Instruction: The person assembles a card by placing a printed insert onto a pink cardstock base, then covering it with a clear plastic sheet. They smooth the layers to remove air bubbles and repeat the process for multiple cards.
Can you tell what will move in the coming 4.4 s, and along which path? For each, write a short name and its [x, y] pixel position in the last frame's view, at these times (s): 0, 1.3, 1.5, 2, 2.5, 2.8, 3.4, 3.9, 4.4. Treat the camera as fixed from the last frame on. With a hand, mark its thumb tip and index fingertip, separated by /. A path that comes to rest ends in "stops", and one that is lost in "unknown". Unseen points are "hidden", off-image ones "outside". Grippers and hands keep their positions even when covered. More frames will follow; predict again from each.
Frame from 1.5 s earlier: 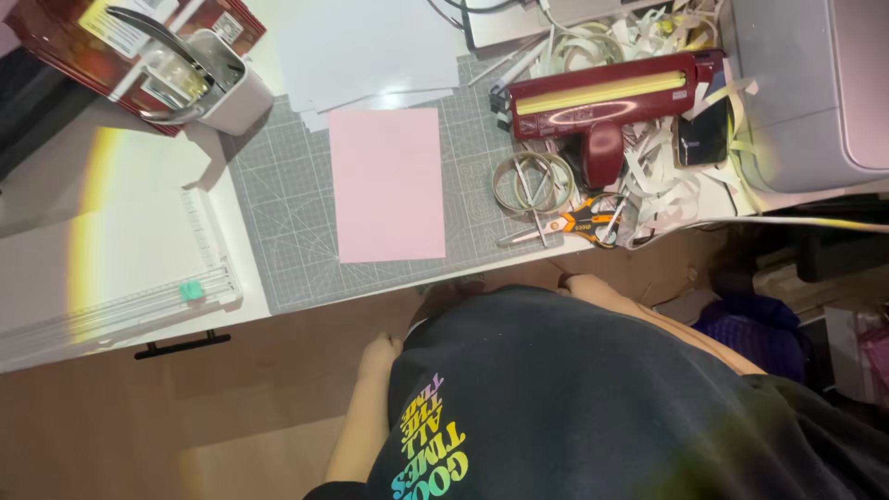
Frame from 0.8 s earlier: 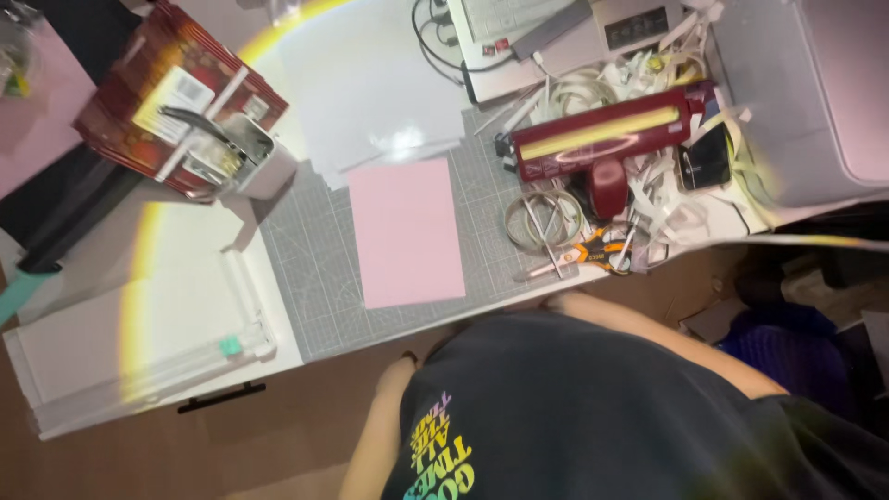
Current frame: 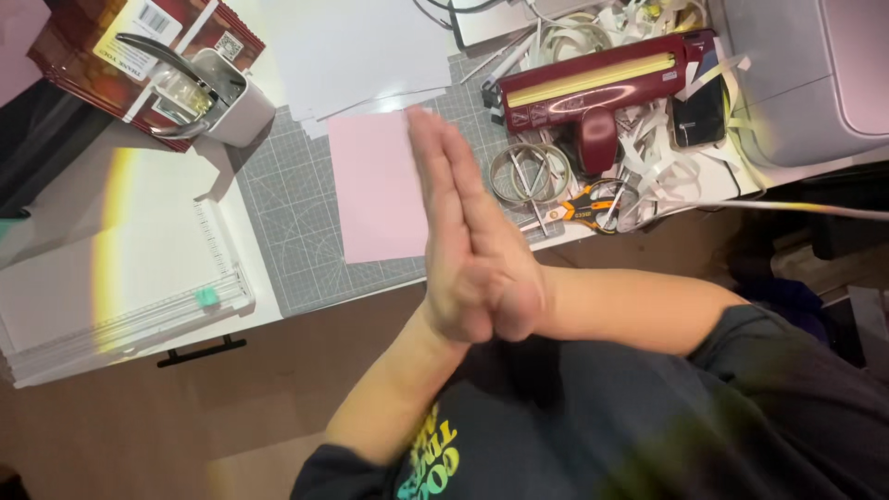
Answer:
left hand: [465, 240]/[443, 167] [416, 241]/[391, 199] [415, 241]/[390, 200] [413, 241]/[390, 201] [412, 240]/[389, 200] [412, 239]/[389, 199] [412, 240]/[389, 199] [414, 249]/[392, 205] [414, 250]/[392, 206]
right hand: [502, 190]/[514, 170] [445, 272]/[432, 231] [443, 269]/[431, 229] [443, 266]/[430, 229] [443, 263]/[429, 227] [443, 262]/[430, 228] [443, 263]/[430, 229] [438, 257]/[425, 226] [438, 243]/[424, 225]

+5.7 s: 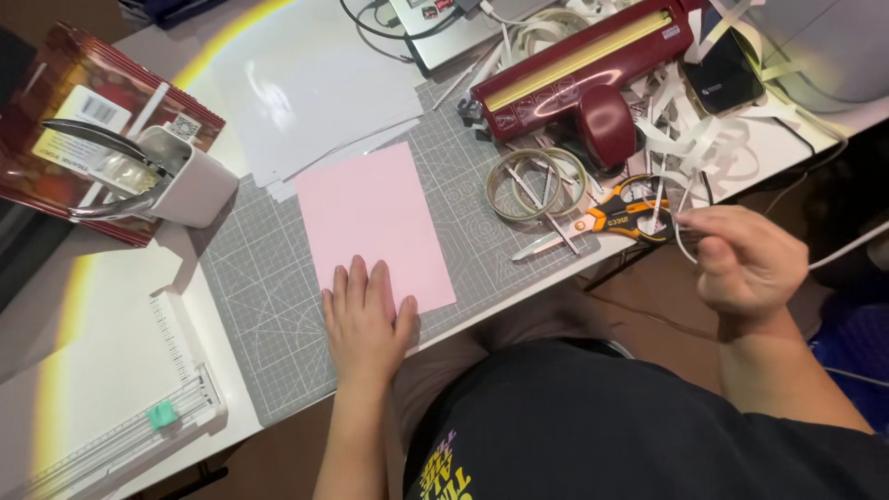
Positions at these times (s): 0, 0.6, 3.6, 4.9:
glossy white sheet with dark red printed side: [317, 76] [317, 76] [280, 77] [303, 94]
white cable: [820, 262] [652, 195] stops
left hand: [408, 301]/[381, 267] [441, 272]/[426, 243] unknown
right hand: [705, 236]/[689, 224] [778, 145]/[763, 144] [325, 124]/[322, 113] [373, 174]/[355, 169]

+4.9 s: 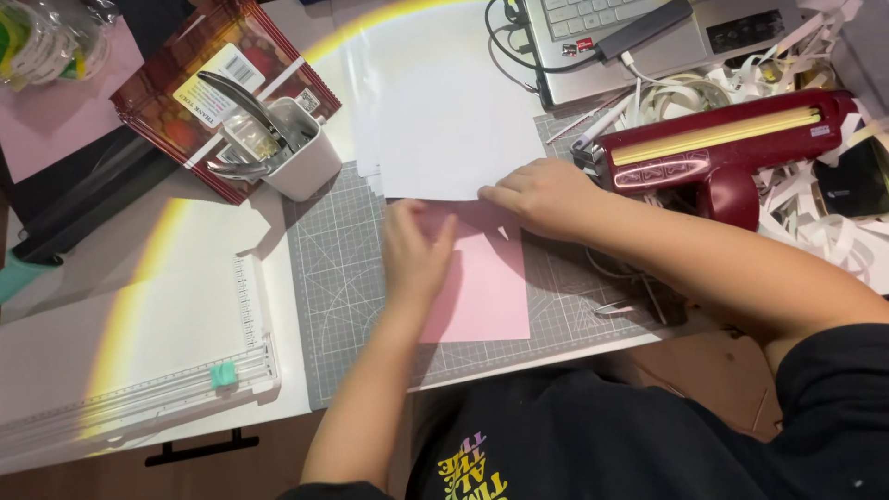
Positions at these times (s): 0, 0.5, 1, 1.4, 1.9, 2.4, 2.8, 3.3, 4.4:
glossy white sheet with dark red printed side: [451, 111] [446, 184] [467, 233] [454, 263] [440, 269] [453, 264] [431, 276] [433, 275] [445, 275]
left hand: [452, 223]/[423, 206] [436, 286]/[439, 281] [503, 339]/[507, 297] [495, 352]/[497, 349] [525, 313]/[527, 323] [503, 255]/[495, 234] [480, 221]/[467, 202] [473, 225]/[438, 182] [488, 242]/[473, 214]
right hand: [503, 204]/[487, 195] [515, 275]/[500, 263] [560, 291]/[557, 285] [569, 284]/[567, 282] [562, 216]/[565, 177] [557, 243]/[561, 190] [528, 274]/[505, 232] [514, 292]/[502, 251] [512, 276]/[506, 236]

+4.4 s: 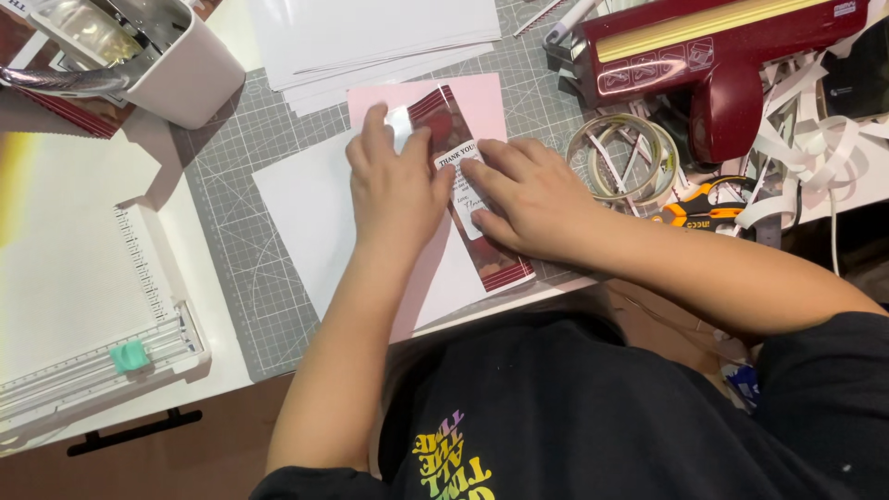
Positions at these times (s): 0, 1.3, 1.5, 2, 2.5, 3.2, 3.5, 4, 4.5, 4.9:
left hand: [445, 170]/[425, 135] [458, 175]/[444, 130] [459, 175]/[444, 127] [456, 176]/[445, 128] [450, 181]/[450, 131] [449, 176]/[439, 120] [448, 177]/[437, 122] [449, 178]/[438, 123] [446, 173]/[438, 103] [447, 173]/[439, 104]
right hand: [477, 212]/[466, 162] [475, 190]/[471, 161] [476, 187]/[468, 157] [474, 183]/[470, 153] [460, 122]/[481, 128] [461, 130]/[475, 126] [459, 124]/[477, 123] [458, 126]/[479, 122] [454, 120]/[479, 123] [456, 116]/[478, 121]

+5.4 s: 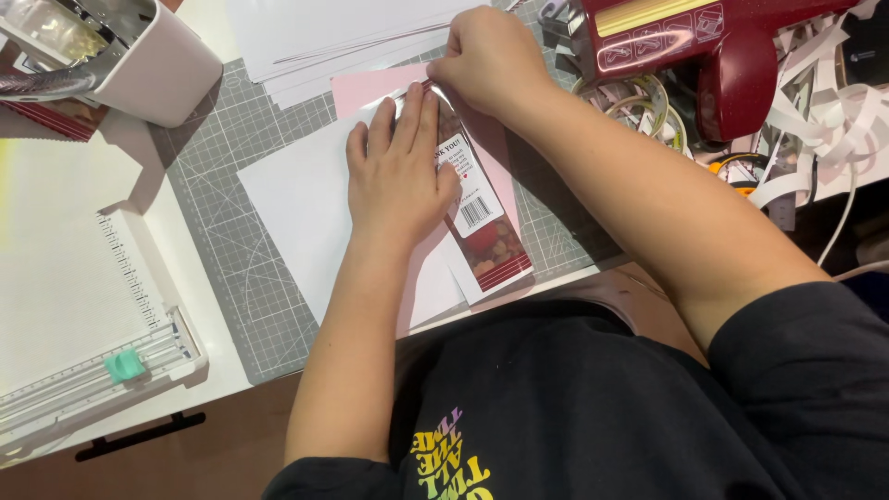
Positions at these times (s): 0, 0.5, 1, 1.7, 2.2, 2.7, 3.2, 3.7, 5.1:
left hand: [439, 165]/[428, 97] [441, 165]/[434, 115] [515, 209]/[463, 126] [505, 234]/[455, 124] stops
right hand: [433, 68]/[459, 72] [477, 173]/[492, 166] [536, 282]/[529, 266] [537, 287]/[530, 271] [535, 285]/[531, 271] [536, 285]/[529, 263] [529, 287]/[528, 256] [536, 294]/[537, 262] [524, 257]/[543, 236]

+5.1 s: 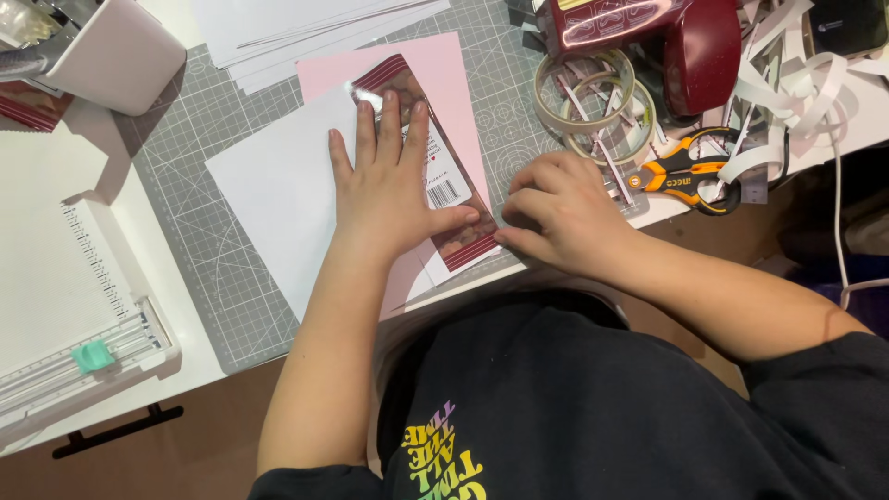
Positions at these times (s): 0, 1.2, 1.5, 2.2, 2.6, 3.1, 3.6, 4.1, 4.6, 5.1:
left hand: [478, 215]/[416, 105] [476, 217]/[415, 107] [478, 216]/[416, 105] [457, 183]/[398, 100] [460, 192]/[397, 97] [467, 200]/[397, 99] [466, 198]/[398, 98] [468, 204]/[398, 98] [468, 161]/[406, 96] [409, 56]/[380, 71]
right hand: [495, 237]/[514, 215] [500, 245]/[513, 214] [472, 201]/[489, 177] [432, 119]/[425, 93] [396, 57]/[423, 52] [433, 129]/[463, 111] [473, 197]/[495, 178] [505, 251]/[523, 230] [485, 278]/[494, 241] [488, 277]/[500, 243]

